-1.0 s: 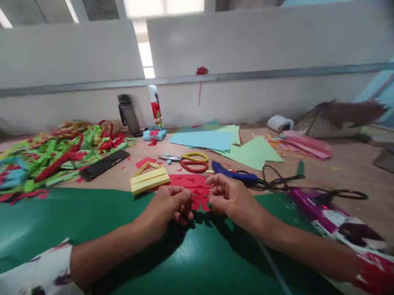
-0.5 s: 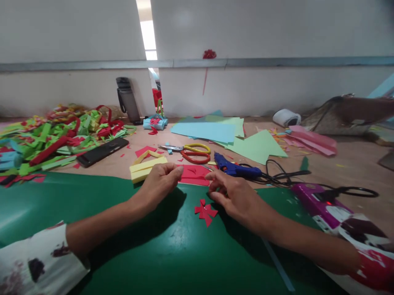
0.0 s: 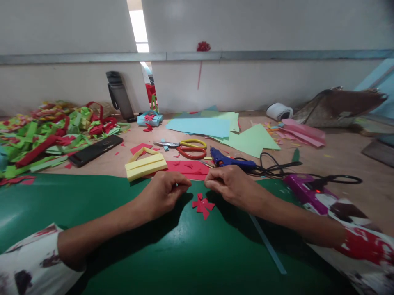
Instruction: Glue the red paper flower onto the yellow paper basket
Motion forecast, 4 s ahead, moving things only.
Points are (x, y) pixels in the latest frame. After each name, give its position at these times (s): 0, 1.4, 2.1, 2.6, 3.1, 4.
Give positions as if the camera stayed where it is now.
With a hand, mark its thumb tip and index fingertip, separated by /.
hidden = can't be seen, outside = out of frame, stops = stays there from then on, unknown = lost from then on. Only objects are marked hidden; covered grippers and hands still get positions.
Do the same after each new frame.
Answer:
left hand: (187, 187)/(191, 191) (186, 201)/(198, 207) (190, 202)/(200, 205) (191, 203)/(199, 204) (188, 203)/(200, 203) (187, 205)/(196, 207)
right hand: (207, 183)/(214, 193) (203, 197)/(212, 204) (202, 201)/(212, 205) (215, 197)/(212, 200) (220, 200)/(200, 201) (221, 207)/(197, 202)

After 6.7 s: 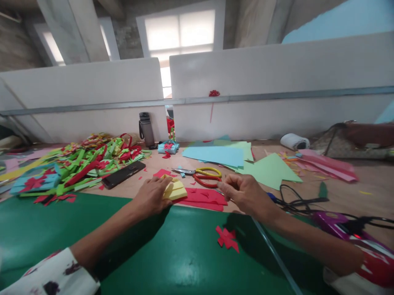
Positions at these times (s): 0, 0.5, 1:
yellow paper basket: (174, 190) (208, 194) (220, 192)
left hand: (170, 201)/(174, 182) (196, 200)/(205, 183) (206, 205)/(226, 196)
right hand: (218, 181)/(228, 196) (219, 178)/(207, 182) (226, 177)/(215, 176)

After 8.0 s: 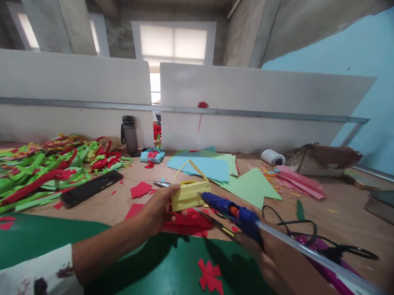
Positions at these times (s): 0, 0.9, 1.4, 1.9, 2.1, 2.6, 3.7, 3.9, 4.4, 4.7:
red paper flower: (210, 276) (210, 276) (210, 276) (208, 278) (209, 277) (209, 278) (204, 214) (206, 209) (202, 216) (203, 214)
yellow paper basket: (190, 196) (183, 185) (186, 192) (188, 201) (189, 202) (190, 202) (192, 204) (193, 206) (197, 211) (198, 213)
blue hot glue gun: (237, 214) (224, 217) (259, 224) stops
left hand: (181, 187)/(188, 189) (173, 179)/(179, 178) (175, 185)/(181, 187) (180, 193)/(184, 195) (181, 194)/(184, 195) (181, 194)/(186, 195) (182, 197)/(189, 198) unknown
right hand: (241, 232)/(230, 208) (232, 216)/(225, 197) (215, 255)/(211, 264) (212, 267)/(205, 268) (212, 265)/(210, 269) (218, 264)/(214, 270) (211, 220)/(213, 223) (210, 214)/(215, 221) (209, 222)/(216, 232) (210, 220)/(216, 231)

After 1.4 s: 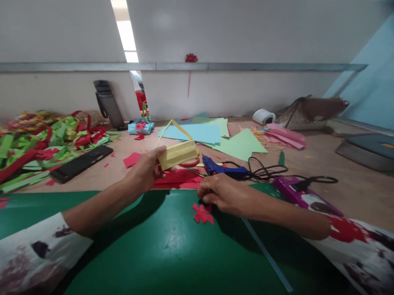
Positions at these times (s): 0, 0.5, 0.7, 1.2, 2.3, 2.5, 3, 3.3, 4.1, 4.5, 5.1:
red paper flower: (203, 214) (202, 215) (203, 214) (203, 215) (196, 169) (198, 165) (195, 171) stops
yellow paper basket: (179, 154) (182, 162) (182, 163) (183, 163) (185, 164) (186, 165) (190, 169) stops
left hand: (166, 149)/(172, 150) (173, 156)/(178, 158) (173, 156)/(177, 158) (174, 157)/(179, 158) (175, 159)/(182, 160) unknown
right hand: (207, 199)/(204, 206) (204, 207)/(199, 209) (205, 206)/(203, 208) (210, 204)/(206, 209) (203, 173)/(205, 175) (202, 168)/(207, 173) (201, 175)/(208, 182) (202, 173)/(208, 181) (201, 173)/(211, 181) (201, 174)/(210, 181) (202, 174)/(207, 181)

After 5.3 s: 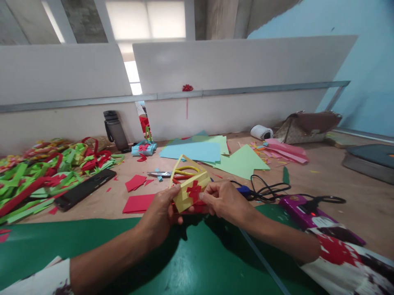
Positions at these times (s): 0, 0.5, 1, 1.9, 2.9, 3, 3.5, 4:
red paper flower: (195, 191) (185, 185) (189, 189) (189, 188) (191, 190) stops
left hand: (182, 186)/(193, 189) (177, 178)/(185, 179) unknown
right hand: (201, 196)/(206, 205) (194, 213)/(196, 206) (191, 216)/(194, 207) (191, 218)/(194, 210) (207, 192)/(202, 193) (207, 195)/(200, 193) (206, 199)/(200, 199) (206, 199)/(199, 199)

